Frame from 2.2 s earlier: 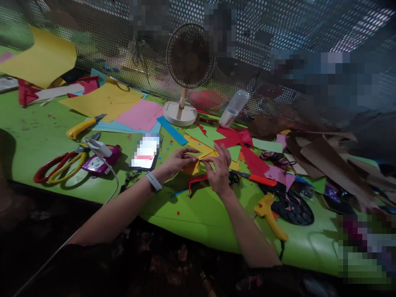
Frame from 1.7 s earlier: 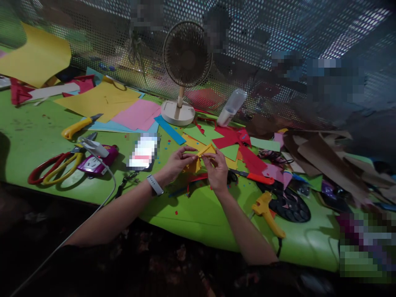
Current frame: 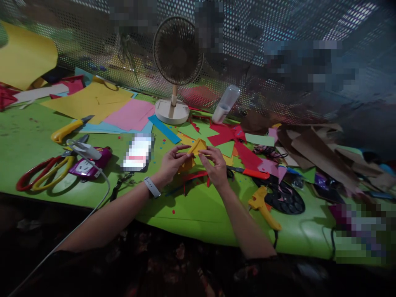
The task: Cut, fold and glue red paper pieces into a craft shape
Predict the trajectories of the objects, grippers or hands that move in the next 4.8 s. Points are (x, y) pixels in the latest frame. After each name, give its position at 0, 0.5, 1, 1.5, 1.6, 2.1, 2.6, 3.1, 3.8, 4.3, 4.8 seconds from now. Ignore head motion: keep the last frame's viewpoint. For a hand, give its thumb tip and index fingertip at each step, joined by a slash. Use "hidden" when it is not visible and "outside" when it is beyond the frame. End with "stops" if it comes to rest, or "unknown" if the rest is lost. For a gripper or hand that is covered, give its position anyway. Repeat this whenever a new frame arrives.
folded yellow paper piece: (194, 153) (193, 159) (194, 161) (196, 160) (196, 161) (197, 161) (195, 161) (194, 160) (195, 163) (193, 164) (192, 167)
left hand: (192, 154)/(189, 147) (193, 155)/(193, 155) (195, 157)/(193, 155) (195, 158)/(193, 155) (195, 158)/(193, 155) (195, 159)/(194, 156) (197, 160)/(191, 155) (195, 158)/(191, 153) (197, 162)/(192, 155) (196, 163)/(193, 157) (197, 166)/(197, 161)
right hand: (200, 157)/(200, 152) (201, 157)/(200, 156) (202, 156)/(202, 155) (202, 154)/(203, 155) (202, 154)/(203, 155) (203, 153)/(206, 153) (201, 155)/(205, 153) (209, 151)/(209, 153) (200, 157)/(201, 163) (201, 157)/(202, 166) (198, 159)/(202, 168)

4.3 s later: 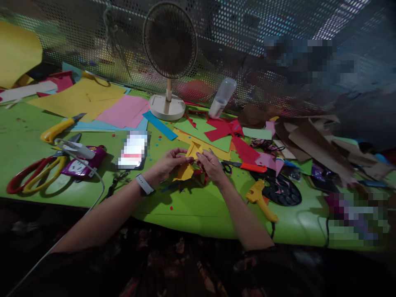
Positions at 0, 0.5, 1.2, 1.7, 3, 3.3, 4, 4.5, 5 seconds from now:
folded yellow paper piece: (189, 160) (188, 163) (191, 150) (191, 147) (190, 151) (188, 151) (188, 151) (189, 146) (197, 144)
left hand: (192, 159)/(189, 153) (193, 162)/(193, 157) (181, 146)/(185, 146) (176, 139)/(180, 141) (186, 150)/(180, 143) (187, 151)/(182, 144) (187, 151)/(183, 144) (183, 148)/(179, 140) (186, 152)/(188, 145)
right hand: (197, 153)/(199, 162) (194, 156)/(199, 164) (202, 148)/(201, 156) (202, 149)/(203, 159) (198, 151)/(198, 153) (194, 152)/(196, 154) (194, 153)/(195, 155) (199, 152)/(200, 148) (207, 152)/(200, 148)

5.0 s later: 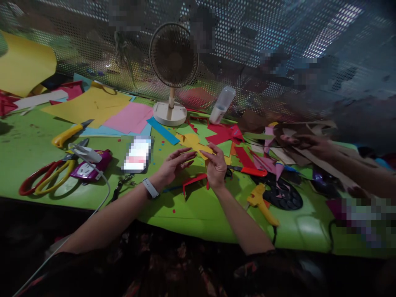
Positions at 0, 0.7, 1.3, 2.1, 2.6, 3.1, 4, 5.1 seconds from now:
folded yellow paper piece: (199, 148) (198, 151) (188, 154) (190, 154) (185, 150) (186, 160) (190, 160) (188, 152)
left hand: (188, 156)/(191, 150) (193, 159)/(192, 154) (188, 153)/(187, 153) (193, 159)/(192, 157) (189, 154)/(187, 152) (189, 155)/(184, 148) (191, 156)/(192, 156) (180, 146)/(179, 150)
right hand: (208, 156)/(202, 152) (206, 152)/(210, 152) (196, 158)/(197, 155) (195, 161)/(193, 163) (197, 163)/(194, 159) (193, 160)/(192, 161) (193, 157)/(192, 160) (196, 158)/(194, 158)

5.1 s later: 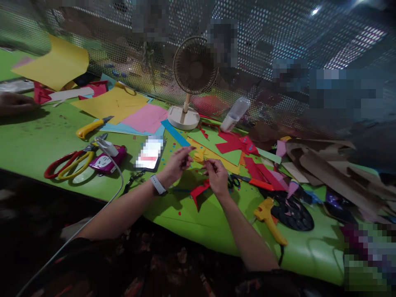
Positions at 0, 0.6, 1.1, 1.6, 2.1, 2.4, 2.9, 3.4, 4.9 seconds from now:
left hand: (193, 149)/(191, 153) (201, 158)/(198, 157) (203, 161)/(200, 161) (203, 161)/(201, 162) (202, 160)/(199, 158) (202, 159)/(200, 159) (202, 160)/(199, 160) (202, 161)/(200, 161) (200, 158)/(198, 158)

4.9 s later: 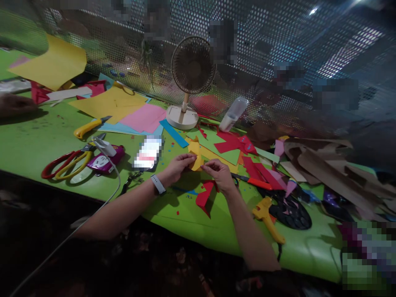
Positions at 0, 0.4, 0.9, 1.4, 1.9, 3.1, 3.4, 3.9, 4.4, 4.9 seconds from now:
folded yellow paper piece: (196, 154) (195, 155) (196, 155) (195, 155) (195, 155) (192, 152) (193, 153) (193, 154) (195, 154) (206, 158)
left hand: (198, 158)/(196, 158) (199, 159)/(196, 159) (199, 159)/(196, 159) (199, 159)/(196, 160) (201, 162)/(197, 159) (197, 156)/(193, 151) (200, 158)/(195, 153) (200, 159)/(196, 154) (200, 161)/(195, 154) (188, 154)/(191, 147)
right hand: (202, 168)/(204, 166) (201, 163)/(203, 166) (200, 164)/(203, 167) (200, 164)/(204, 167) (200, 164)/(202, 167) (200, 163)/(201, 162) (197, 163)/(197, 170) (193, 167)/(194, 171) (201, 163)/(199, 175) (214, 159)/(216, 161)

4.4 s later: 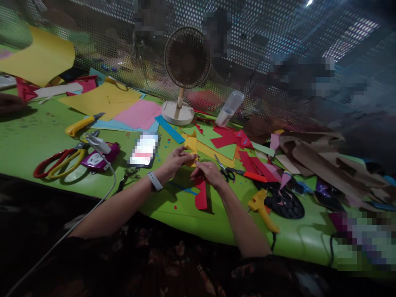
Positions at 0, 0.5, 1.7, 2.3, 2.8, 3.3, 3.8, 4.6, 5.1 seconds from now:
folded yellow paper piece: (191, 149) (202, 152) (194, 149) (195, 148) (195, 147) (195, 149) stops
left hand: (195, 155)/(191, 149) (184, 149)/(186, 142) (194, 153)/(192, 155) (192, 151)/(193, 154) (193, 158)/(194, 154) (193, 155)/(192, 155) stops
right hand: (197, 158)/(195, 170) (210, 153)/(212, 156) (196, 163)/(195, 166) (195, 161)/(196, 167) (196, 160)/(197, 166) (196, 159)/(195, 165) stops

